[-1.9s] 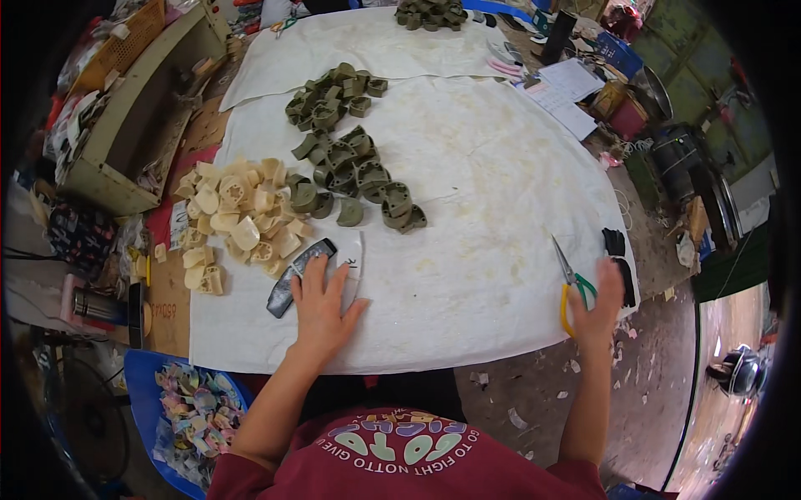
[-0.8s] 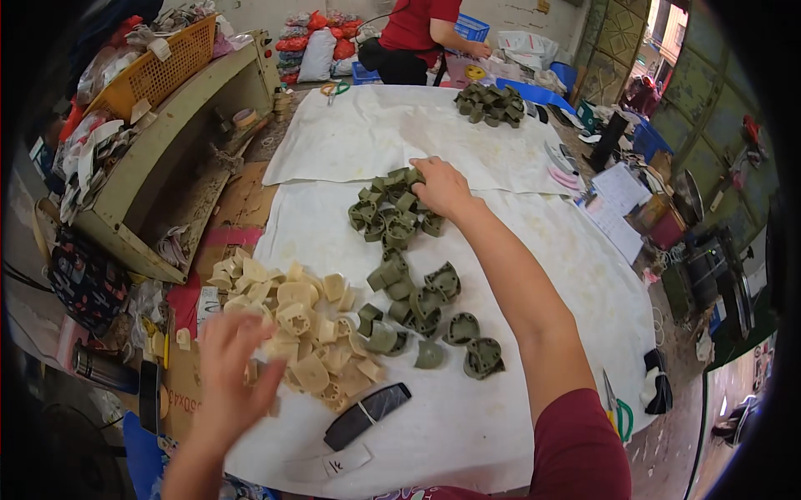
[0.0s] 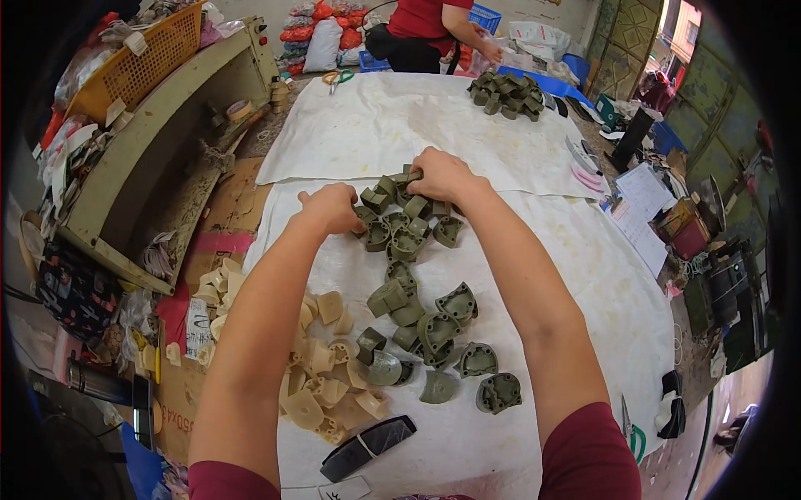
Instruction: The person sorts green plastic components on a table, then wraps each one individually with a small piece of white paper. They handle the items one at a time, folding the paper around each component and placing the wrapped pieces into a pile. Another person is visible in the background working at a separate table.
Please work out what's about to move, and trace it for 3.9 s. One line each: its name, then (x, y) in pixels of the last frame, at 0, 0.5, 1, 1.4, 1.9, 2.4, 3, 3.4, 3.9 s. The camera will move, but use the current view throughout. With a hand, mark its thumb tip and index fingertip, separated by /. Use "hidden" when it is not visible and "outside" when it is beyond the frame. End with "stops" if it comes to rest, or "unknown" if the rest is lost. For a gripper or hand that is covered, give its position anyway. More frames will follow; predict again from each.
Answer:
large bunch of green plastic heels: (419, 194) (456, 188) (523, 181) (610, 360) (598, 428) (580, 438) stops
green plastic heel piece: (360, 220) (363, 227) (334, 215) (491, 413) (549, 449) (545, 444) stops
handful of green plastic heels: hidden hidden hidden hidden hidden hidden (431, 227) (421, 215) (440, 206)
handful of green plastic heels: hidden hidden hidden hidden hidden (420, 267) (402, 233) (413, 231) (404, 231)
left hand: (361, 232)/(350, 207) (378, 223)/(356, 214) (347, 201)/(323, 199) (497, 434)/(503, 400) (550, 467)/(571, 423) (541, 469)/(539, 438) (405, 256)/(389, 216) (410, 265)/(398, 223) (400, 251)/(392, 216)
right hand: (419, 190)/(418, 177) (453, 167)/(453, 164) (540, 165)/(534, 164) (620, 334)/(613, 321) (594, 421)/(597, 397) (586, 421)/(592, 409) (522, 296)/(525, 277) (434, 233)/(408, 205) (444, 207)/(436, 185)

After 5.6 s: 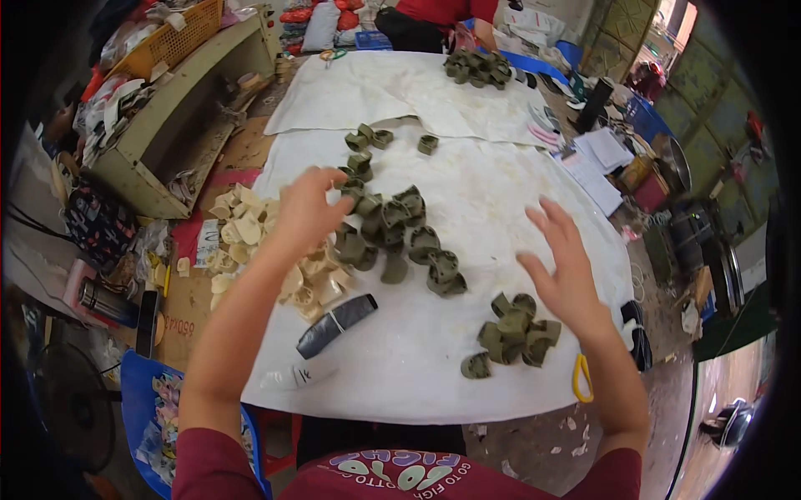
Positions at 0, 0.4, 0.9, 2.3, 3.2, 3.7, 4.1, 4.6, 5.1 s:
pair of green plastic heels: (359, 165) (357, 164) (364, 158) (604, 320) (547, 291) hidden hidden hidden (536, 283)
green plastic heel piece: (353, 190) (355, 188) (355, 189) (492, 361) (454, 332) (470, 331) stops
stacked green plastic heels: (428, 145) (428, 145) (428, 145) (428, 145) (428, 145) (428, 145) (444, 116) (377, 131) (469, 82)
green plastic heel piece: (358, 139) (358, 139) (358, 139) (358, 139) (358, 139) (358, 139) (365, 139) (353, 134) (329, 81)
left hand: (348, 204)/(342, 176) (344, 202)/(346, 170) (346, 202)/(353, 181) (474, 371)/(502, 350) (446, 363)/(455, 334) (423, 250)/(426, 221) (362, 145)/(364, 122) (353, 137)/(350, 123) (326, 84)/(320, 70)
right hand: (525, 270)/(530, 227) (374, 172)/(353, 151) (371, 174)/(364, 158) (594, 333)/(598, 303) (547, 281)/(550, 242) (443, 158)/(448, 139) (432, 118)/(442, 108) (375, 140)/(378, 117) (471, 83)/(483, 74)

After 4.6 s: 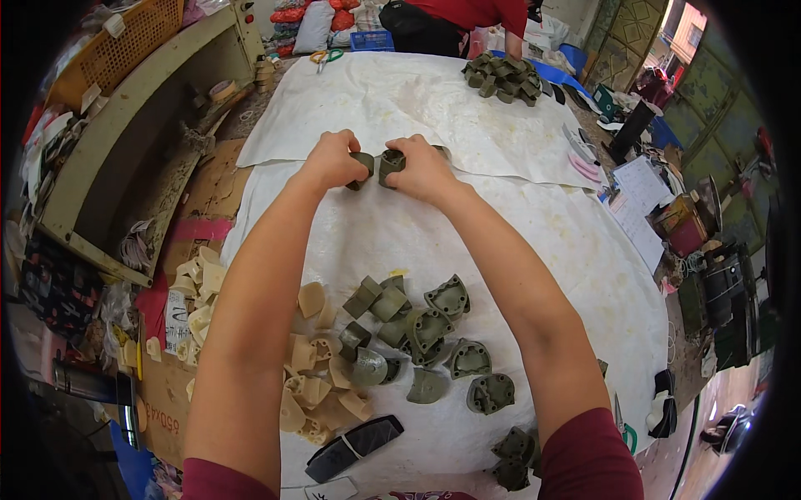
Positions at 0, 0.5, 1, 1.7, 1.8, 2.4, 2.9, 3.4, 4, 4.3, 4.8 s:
stacked green plastic heels: (393, 166) (547, 118) (630, 429) (601, 404) (604, 413) stops
green plastic heel piece: (359, 169) (327, 97) (538, 461) (531, 453) (517, 455) stops
left hand: (359, 174)/(354, 152) (322, 103)/(313, 78) (525, 465)/(551, 440) (542, 477)/(544, 425) (545, 477)/(550, 421) outside/(566, 496) (510, 481)/(505, 469) (514, 488)/(516, 479) (258, 473)/(284, 446) (266, 468)/(281, 444) (263, 476)/(295, 459)
right hand: (389, 178)/(393, 145) (549, 121)/(551, 102) (617, 425)/(656, 368) (612, 392)/(616, 356) (645, 395)/(631, 359) (660, 469)/(653, 443) (636, 427)/(628, 408) (569, 462)/(546, 449) (578, 450)/(562, 431) (571, 446)/(563, 428) (581, 461)/(569, 445)

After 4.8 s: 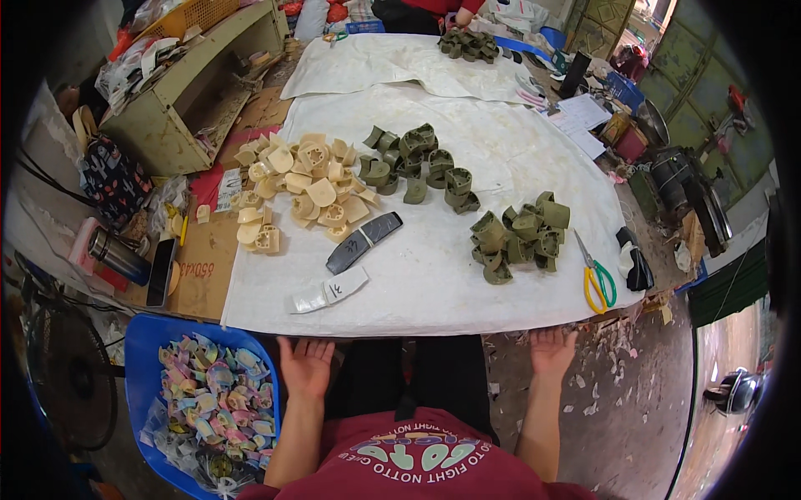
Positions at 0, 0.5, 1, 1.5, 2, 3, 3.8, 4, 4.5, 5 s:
stack of silver-white strips: (328, 291) (328, 291) (328, 291) (328, 291) (328, 291) (328, 291) (328, 290) (327, 283) (372, 276) (353, 326)
left hand: (278, 334)/(307, 328) (299, 335)/(303, 333) (303, 354)/(337, 346) (445, 296)/(506, 308) (590, 377)/(610, 318) (663, 359)/(664, 279) (319, 307)/(313, 294) (315, 300)/(311, 288) (369, 298)/(373, 287) (332, 334)/(338, 327)
right hand: (572, 324)/(557, 312) (575, 311)/(567, 309) (548, 351)/(540, 347) (581, 349)/(564, 320) (624, 335)/(607, 298) (650, 358)/(641, 299) (488, 289)/(480, 299) (421, 301)/(416, 303) (382, 299)/(383, 286) (393, 254)/(401, 256)

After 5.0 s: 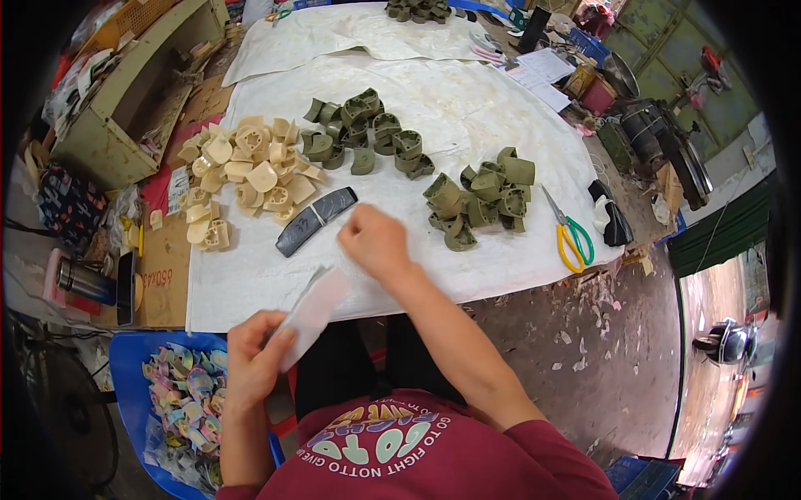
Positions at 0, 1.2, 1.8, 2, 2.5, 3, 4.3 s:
stack of silver-white strips: (308, 315) (336, 255) (347, 242) (347, 246) (355, 259) (357, 271) (356, 288)
left hand: (289, 326)/(295, 318) (332, 263)/(332, 245) (338, 254)/(342, 236) (341, 256)/(346, 237) (339, 254)/(345, 247) (339, 277)/(338, 262) (338, 283)/(337, 282)
right hand: (345, 231)/(354, 232) (345, 261)/(344, 252) (352, 243)/(351, 249) (356, 242)/(355, 250) (390, 248)/(386, 255) (497, 419)/(498, 416) (377, 320)/(369, 302)

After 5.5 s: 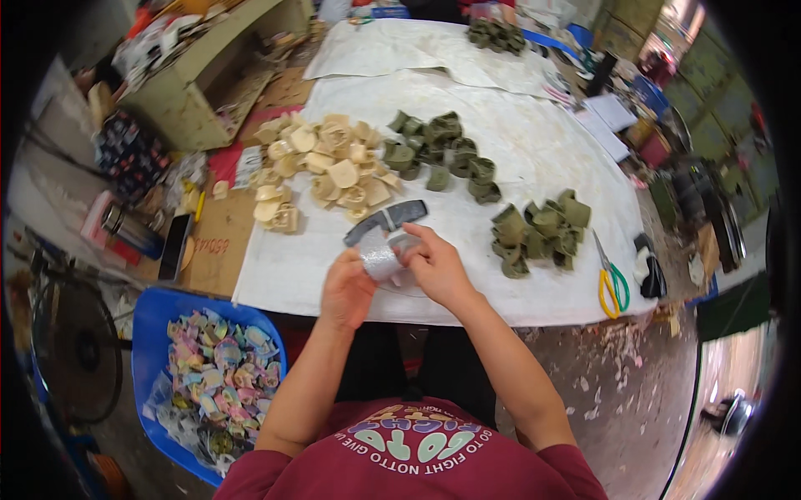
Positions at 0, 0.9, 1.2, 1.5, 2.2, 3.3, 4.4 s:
single glittery silver strip: (383, 259) (389, 237) (431, 243) (524, 274) (534, 248) (499, 290) (458, 283)
green plastic heel piece: (509, 226) (509, 226) (509, 226) (509, 226) (491, 206) (450, 267) (445, 267)
left hand: (361, 262)/(375, 250) (387, 261)/(386, 262) (419, 279)/(419, 268) (475, 238)/(464, 225) (488, 219)/(489, 191) (442, 277)/(444, 229) (437, 294)/(442, 231)
right hand: (415, 253)/(407, 229) (438, 252)/(435, 240) (447, 255)/(443, 257) (529, 286)/(530, 289) (532, 265)/(539, 261) (501, 295)/(498, 274) (475, 288)/(491, 235)

